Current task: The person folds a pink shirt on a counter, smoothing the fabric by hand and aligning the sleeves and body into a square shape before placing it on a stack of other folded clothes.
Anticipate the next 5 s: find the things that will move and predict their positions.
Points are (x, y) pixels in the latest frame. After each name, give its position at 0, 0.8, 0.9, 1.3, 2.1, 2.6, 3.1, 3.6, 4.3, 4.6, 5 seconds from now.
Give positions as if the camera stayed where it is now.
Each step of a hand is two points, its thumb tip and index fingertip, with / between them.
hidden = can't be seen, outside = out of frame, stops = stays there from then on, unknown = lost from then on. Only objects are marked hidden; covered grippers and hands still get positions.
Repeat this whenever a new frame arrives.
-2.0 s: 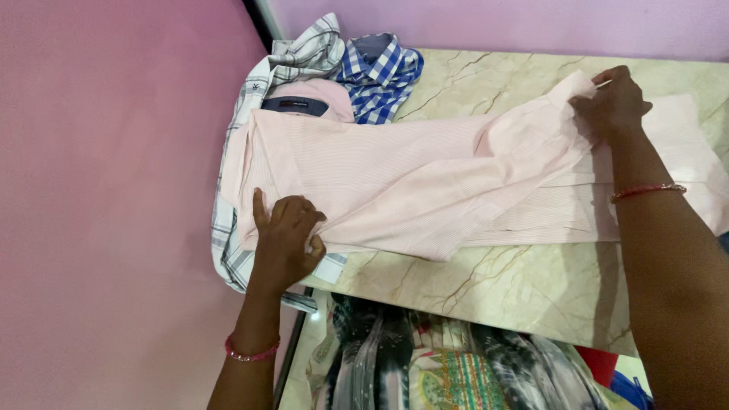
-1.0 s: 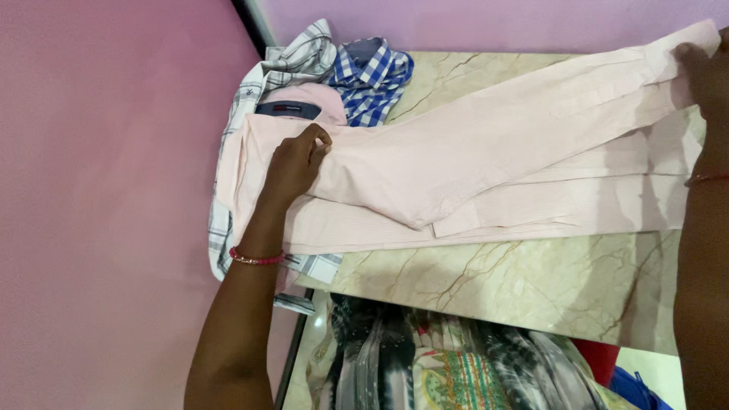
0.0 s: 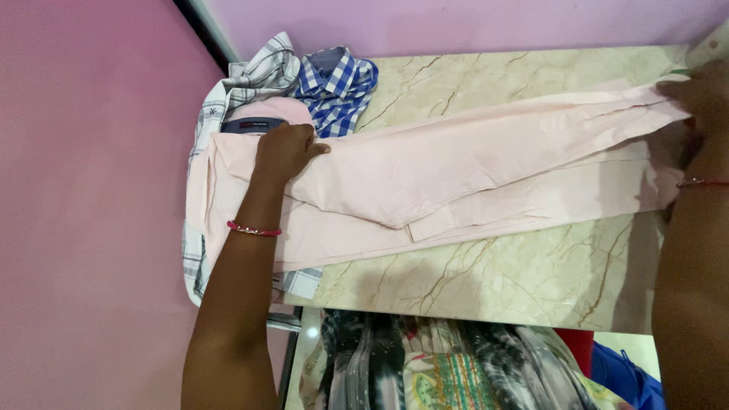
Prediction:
left hand: (329, 152)/(306, 150) (448, 186)/(415, 142) (442, 191)/(410, 146) (403, 204)/(366, 160) (321, 179)/(278, 144) (428, 171)/(409, 140) (371, 189)/(347, 158) (440, 156)/(424, 120) (450, 163)/(433, 132) (474, 156)/(460, 123) (481, 160)/(466, 128)
right hand: (647, 93)/(676, 80) (463, 147)/(474, 105) (442, 171)/(450, 128) (516, 148)/(530, 115) (585, 145)/(588, 102) (420, 180)/(425, 142) (516, 153)/(528, 123) (457, 147)/(454, 120) (541, 129)/(565, 97) (488, 139)/(491, 112) (525, 148)/(542, 115)

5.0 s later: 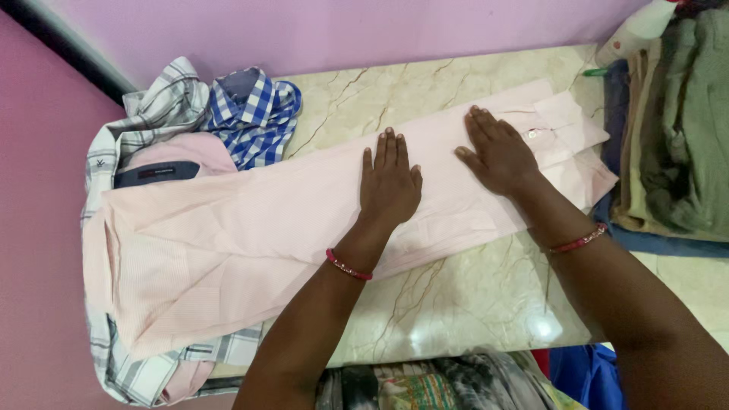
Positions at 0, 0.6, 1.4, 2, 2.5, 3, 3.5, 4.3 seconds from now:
pale pink long-sleeved shirt: (364, 211) (364, 211) (364, 211) (364, 211) (364, 211) (375, 205) (373, 223) (354, 222)
left hand: (417, 167)/(397, 135) (419, 161)/(399, 129) (340, 194)/(313, 164) (286, 216)/(244, 184) (334, 185)/(299, 149) (453, 188)/(433, 144) (386, 121)/(408, 127) (356, 157)/(349, 141)
right hand: (458, 149)/(470, 112) (474, 117)/(498, 85) (402, 163)/(409, 127) (467, 130)/(480, 98) (567, 105)/(588, 89) (585, 100)/(608, 70) (530, 87)/(550, 37) (359, 178)/(361, 149)

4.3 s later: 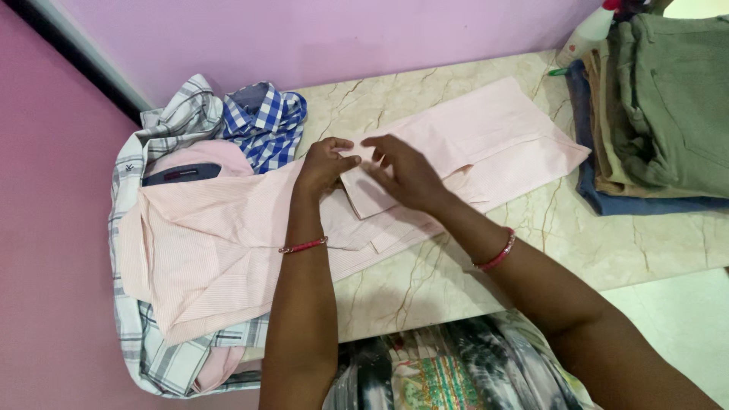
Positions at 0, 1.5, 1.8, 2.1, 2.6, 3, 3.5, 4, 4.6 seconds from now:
left hand: (359, 159)/(351, 146) (410, 172)/(381, 145) (401, 173)/(372, 147) (391, 180)/(371, 151) (393, 179)/(371, 152) (391, 179)/(369, 152) (389, 183)/(359, 157) (383, 187)/(350, 161) (383, 185)/(351, 158)
right hand: (366, 168)/(366, 144) (412, 155)/(417, 126) (421, 143)/(427, 117) (383, 177)/(380, 148) (381, 172)/(383, 146) (419, 143)/(427, 115) (384, 174)/(381, 144) (419, 144)/(423, 118) (507, 128)/(540, 106)

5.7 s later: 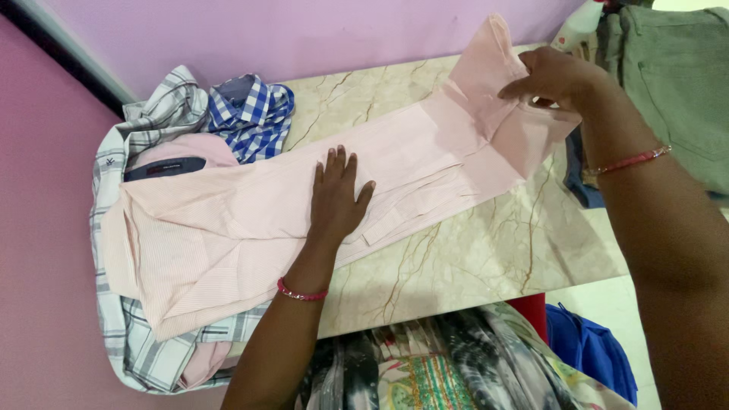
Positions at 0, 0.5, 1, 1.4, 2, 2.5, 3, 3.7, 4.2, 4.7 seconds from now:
pale pink long-sleeved shirt: (359, 191) (321, 206) (300, 217) stops
left hand: (372, 183)/(351, 154) (361, 165)/(363, 158) (344, 157)/(341, 151) (366, 179)/(333, 146) (356, 163)/(352, 142) (385, 171)/(369, 142) (391, 172)/(338, 142) (390, 173)/(333, 144) (385, 171)/(346, 138) (368, 166)/(343, 142)
right hand: (501, 96)/(519, 87) (422, 116)/(417, 99) (364, 167)/(372, 159) (396, 164)/(390, 138) (389, 182)/(388, 150) (383, 156)/(378, 131) (381, 145)/(400, 111) (385, 148)/(399, 119) (372, 147)/(378, 119) (359, 166)/(355, 139)

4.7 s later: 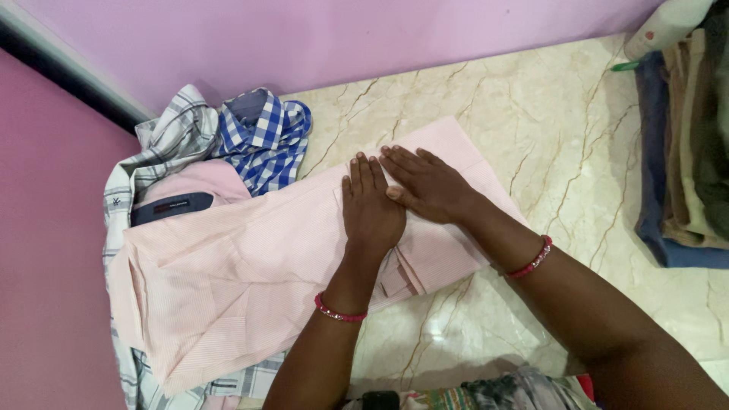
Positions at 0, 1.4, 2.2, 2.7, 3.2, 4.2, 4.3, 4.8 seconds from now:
left hand: (399, 189)/(370, 160) (394, 185)/(368, 155) (408, 184)/(374, 156) (408, 185)/(362, 158) (398, 187)/(360, 161) (388, 180)/(359, 152) (409, 184)/(381, 151) (451, 233)/(408, 183)
right hand: (388, 192)/(384, 156) (415, 167)/(433, 124) (423, 167)/(437, 125) (419, 159)/(442, 118) (413, 180)/(423, 138) (458, 139)/(487, 105) (452, 167)/(468, 121) (457, 211)/(480, 154)

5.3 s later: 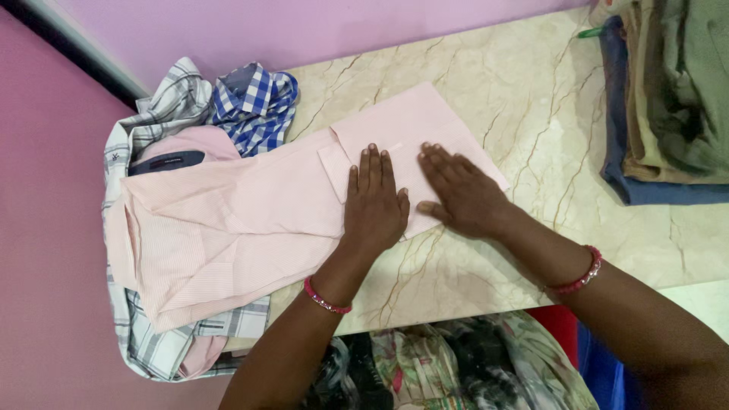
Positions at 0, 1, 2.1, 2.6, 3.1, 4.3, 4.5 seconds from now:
pale pink long-sleeved shirt: (302, 208) (307, 206) (406, 174) (397, 175) (378, 185) (329, 178) (319, 177)
left hand: (404, 192)/(382, 154) (410, 186)/(384, 149) (420, 109)/(406, 105) (493, 59)/(479, 105) (448, 80)/(440, 101) (255, 155)/(267, 164) (241, 160)/(256, 164)
right hand: (417, 207)/(423, 155) (453, 135)/(486, 93) (553, 95)/(550, 87) (515, 107)/(505, 87) (499, 115)/(497, 109) (364, 243)/(367, 213) (371, 242)/(377, 222)

